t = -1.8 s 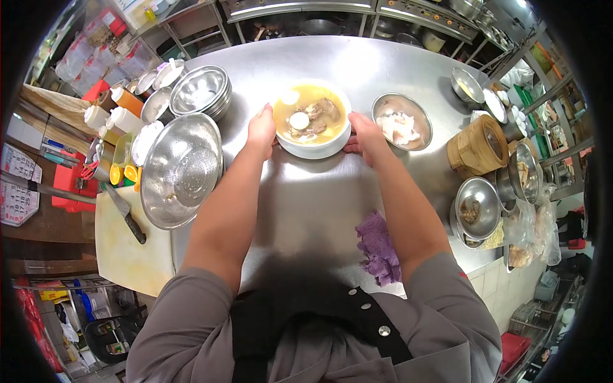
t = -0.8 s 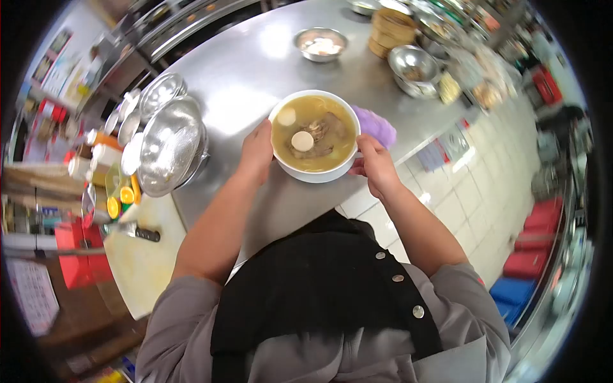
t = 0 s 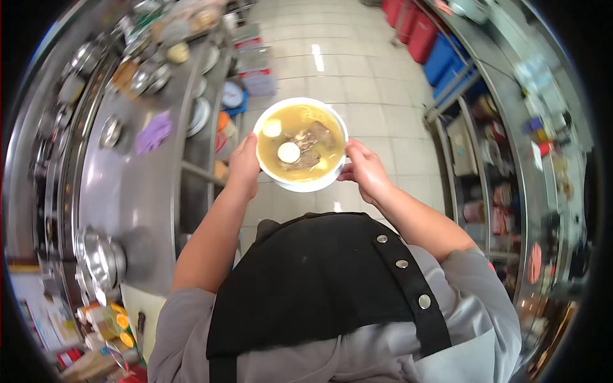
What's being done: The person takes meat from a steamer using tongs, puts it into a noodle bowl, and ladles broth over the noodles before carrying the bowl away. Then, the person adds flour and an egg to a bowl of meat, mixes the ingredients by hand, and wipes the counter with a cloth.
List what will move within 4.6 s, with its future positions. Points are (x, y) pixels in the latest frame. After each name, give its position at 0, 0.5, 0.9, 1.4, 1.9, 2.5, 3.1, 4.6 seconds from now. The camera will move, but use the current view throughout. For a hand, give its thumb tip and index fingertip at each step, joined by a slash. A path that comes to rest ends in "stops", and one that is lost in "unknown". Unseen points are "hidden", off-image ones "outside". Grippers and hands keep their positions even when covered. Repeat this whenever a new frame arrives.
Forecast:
white bowl of noodle soup: (301, 144) (473, 157) (518, 164) (547, 194) (550, 209) (550, 203) hidden hidden
left hand: (251, 134)/(263, 133) (432, 124)/(432, 129) (504, 135)/(501, 142) (539, 168)/(534, 170) (545, 187)/(541, 191) (437, 180)/(422, 181) (341, 231)/(336, 234) (201, 320)/(209, 319)
right hand: (346, 145)/(341, 140) (483, 175)/(474, 168) (520, 190)/(514, 186) (546, 212)/(542, 209) (549, 225)/(544, 221) (567, 186)/(566, 186) (426, 110)/(425, 112) (109, 148)/(104, 145)

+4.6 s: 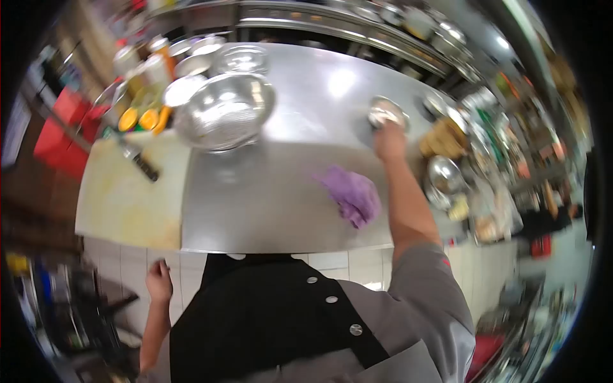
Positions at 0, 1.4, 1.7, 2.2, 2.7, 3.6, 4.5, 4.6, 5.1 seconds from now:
small steel bowl of raw meat: (388, 114) hidden hidden (336, 128) (336, 128) (335, 127) hidden hidden hidden
left hand: (164, 264)/(166, 267) (120, 201)/(119, 198) (121, 200)/(120, 198) (124, 203)/(125, 199) (126, 198)/(127, 196) (128, 197)/(130, 198) (128, 199)/(126, 198) stops
right hand: (381, 133)/(385, 123) (186, 103)/(187, 96) (187, 94)/(189, 90) (242, 52)/(240, 50) (330, 123)/(329, 111) (321, 134)/(327, 119) (183, 96)/(181, 92) (185, 105)/(182, 100) (179, 87)/(181, 82)

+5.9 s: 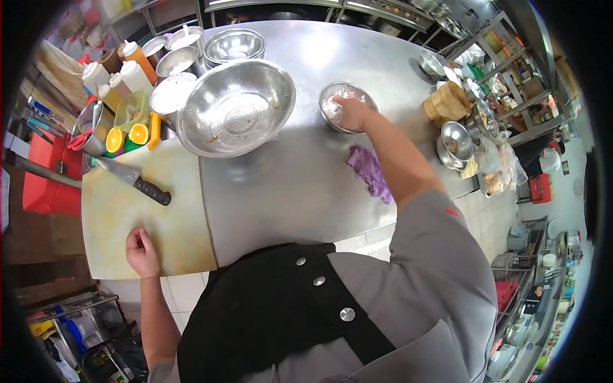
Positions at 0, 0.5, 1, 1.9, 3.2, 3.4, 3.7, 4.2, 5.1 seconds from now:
small steel bowl of raw meat: (348, 107) (348, 114) (350, 122) (355, 123) (346, 124) (346, 125) (346, 123) (341, 125) (342, 128)
left hand: (142, 230)/(142, 229) (142, 228)/(143, 230) (142, 228)/(143, 229) (144, 227)/(144, 229) (144, 226)/(145, 229) (143, 226)/(145, 229) (133, 238)/(136, 235) (225, 303)/(225, 297) (300, 280)/(295, 279)
right hand: (340, 120)/(335, 100) (341, 121)/(337, 104) (344, 126)/(344, 107) (357, 116)/(356, 104) (336, 138)/(335, 115) (348, 130)/(349, 111) (338, 137)/(337, 114) (350, 136)/(340, 116) (347, 148)/(338, 131)

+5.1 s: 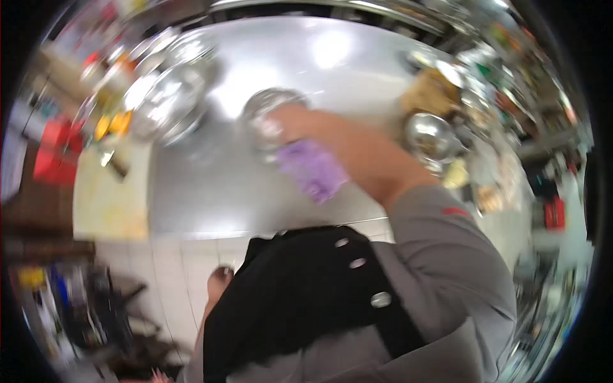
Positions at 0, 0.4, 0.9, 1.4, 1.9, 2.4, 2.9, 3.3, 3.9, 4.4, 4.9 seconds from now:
white egg: hidden hidden hidden hidden hidden (508, 76) (484, 168) (429, 210) (347, 101) (284, 95) (284, 95)
left hand: (231, 270)/(229, 268) (237, 261)/(235, 261) (293, 263)/(285, 267) (319, 278)/(311, 285) (333, 300)/(324, 306) (331, 287)/(321, 294) (271, 311)/(265, 312) (235, 328)/(231, 329) (212, 302)/(209, 303) (125, 251)/(122, 246) (122, 177)/(121, 167)
right hand: (275, 138)/(270, 121) (322, 99)/(317, 87) (497, 86)/(497, 88) (477, 94)/(477, 94) (472, 91)/(473, 92) (510, 72)/(504, 69) (494, 164)/(487, 153) (427, 212)/(438, 201) (341, 108)/(337, 95) (275, 104)/(276, 97) (274, 101)/(279, 97)

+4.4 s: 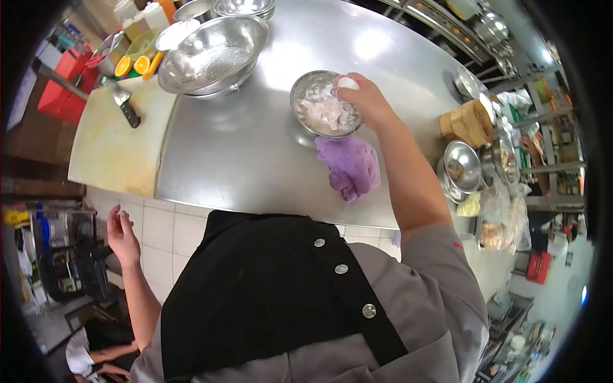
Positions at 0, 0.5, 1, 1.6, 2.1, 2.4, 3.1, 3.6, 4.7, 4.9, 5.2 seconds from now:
small steel bowl of raw meat: (326, 104) (326, 104) (326, 104) (326, 104) (326, 104) (328, 104) (357, 102) (413, 121) (403, 130) (400, 130) (394, 132)
large steel colander: (213, 55) (213, 55) (213, 55) (172, 16) (216, 55) stops
purple cloth: (350, 166) (350, 166) (350, 166) (350, 166) (350, 166) (350, 166) (350, 166) (327, 106) (292, 109) (225, 127) (204, 136)
white egg: (348, 85) (346, 85) (360, 72) (277, 10) hidden hidden hidden hidden hidden hidden hidden
left hand: (124, 214)/(121, 207) (137, 129)/(138, 117) (181, 104)/(172, 82) (142, 61)/(131, 58) (182, 96)/(173, 79) (169, 109)/(152, 84) (199, 150)/(196, 127) (346, 130)/(350, 112) (306, 124)/(315, 106) (239, 139)/(244, 117) (216, 144)/(216, 122)
right hand: (336, 92)/(337, 84) (335, 88)/(338, 84) (347, 74)/(348, 73) (261, 20)/(268, 16) (370, 45)/(364, 41) (329, 117)/(329, 95) (342, 115)/(347, 93) (397, 128)/(406, 113) (394, 137)/(396, 122) (396, 138)/(405, 121) (383, 141)/(388, 120)

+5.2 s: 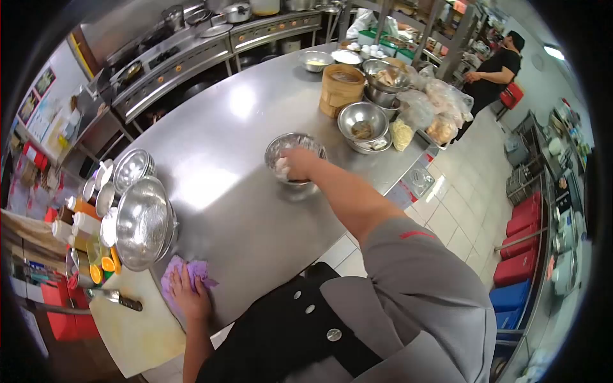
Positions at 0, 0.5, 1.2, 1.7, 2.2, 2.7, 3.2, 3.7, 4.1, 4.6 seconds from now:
small steel bowl of raw meat: (295, 159) (293, 162) (293, 169) (293, 172) (293, 175) (293, 173) (296, 174) (292, 174) (290, 171) (298, 174)
right hand: (293, 173)/(283, 156) (287, 179)/(280, 164) (294, 176)/(286, 163) (294, 175)/(288, 167) (293, 189)/(286, 175) (290, 188)/(284, 176) (295, 184)/(285, 174) (294, 181)/(280, 167) (289, 184)/(279, 174) (303, 183)/(292, 176)

